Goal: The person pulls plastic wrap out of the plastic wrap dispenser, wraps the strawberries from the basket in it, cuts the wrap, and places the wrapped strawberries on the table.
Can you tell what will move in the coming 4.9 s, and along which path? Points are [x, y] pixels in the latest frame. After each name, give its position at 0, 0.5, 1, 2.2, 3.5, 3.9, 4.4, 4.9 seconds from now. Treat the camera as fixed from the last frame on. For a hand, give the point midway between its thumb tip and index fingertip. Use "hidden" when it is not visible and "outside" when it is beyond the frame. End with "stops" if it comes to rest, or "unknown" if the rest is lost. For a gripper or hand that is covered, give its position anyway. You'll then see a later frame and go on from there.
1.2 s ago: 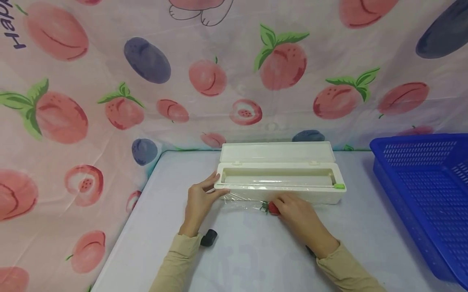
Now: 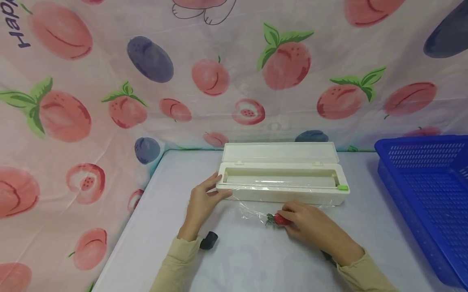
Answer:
red strawberry in clear plastic wrap: [280, 219] [286, 226] [282, 231] [278, 228] [278, 229] [276, 228] [276, 226] [276, 230]
left hand: [228, 183] [229, 188] [241, 194] [276, 229] [267, 220] [266, 223] stops
right hand: [283, 219] [290, 226] [286, 231] [280, 230] [277, 229] [277, 228] [276, 223] [274, 227]

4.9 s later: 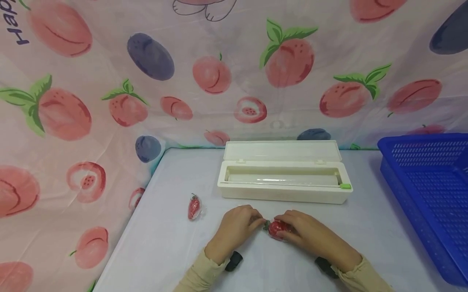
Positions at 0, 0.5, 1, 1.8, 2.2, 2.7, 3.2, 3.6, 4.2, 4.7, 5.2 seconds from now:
red strawberry in clear plastic wrap: [278, 229] [278, 228] [281, 217] [275, 192] [275, 191] [274, 201] [281, 214] [283, 215] [275, 198] stops
left hand: [264, 221] [260, 208] [239, 186] [272, 194] [274, 191] [274, 195] [281, 209] [282, 210] [273, 194] stops
right hand: [276, 226] [275, 229] [277, 220] [276, 194] [276, 193] [287, 191] [287, 189] [288, 189] [280, 199] [278, 198] [280, 194]

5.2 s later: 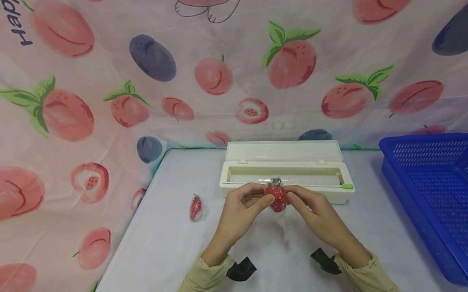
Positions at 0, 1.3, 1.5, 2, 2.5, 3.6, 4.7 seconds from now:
red strawberry in clear plastic wrap: [277, 197] [273, 198] [275, 199] [282, 211] [278, 203] [280, 197] [280, 196]
left hand: [274, 192] [272, 190] [274, 196] [283, 211] [279, 204] [280, 198] [280, 197]
right hand: [281, 194] [280, 199] [285, 197] [289, 197] [291, 188] [288, 190] [284, 189]

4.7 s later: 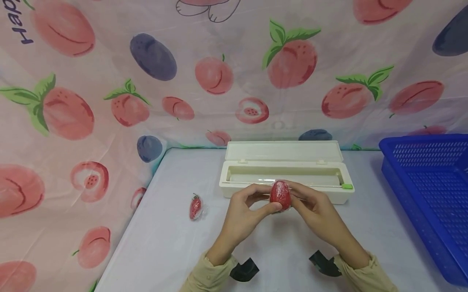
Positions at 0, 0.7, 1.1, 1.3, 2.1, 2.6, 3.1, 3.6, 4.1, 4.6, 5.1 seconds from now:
left hand: [280, 197] [275, 187] [277, 188] [277, 188] [274, 191] [270, 188] [273, 196] [279, 195] stops
right hand: [284, 189] [287, 187] [281, 195] [281, 195] [279, 200] [282, 193] [287, 189] [287, 188] [284, 193] stops

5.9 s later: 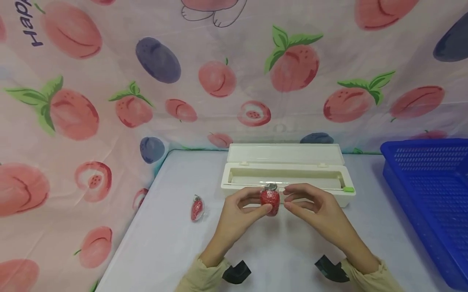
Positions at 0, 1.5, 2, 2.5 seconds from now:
red strawberry in clear plastic wrap: [271, 200] [217, 214] [214, 215] [213, 215]
left hand: [270, 198] [217, 210] [214, 212] unknown
right hand: [285, 197] [316, 212] [316, 215] unknown

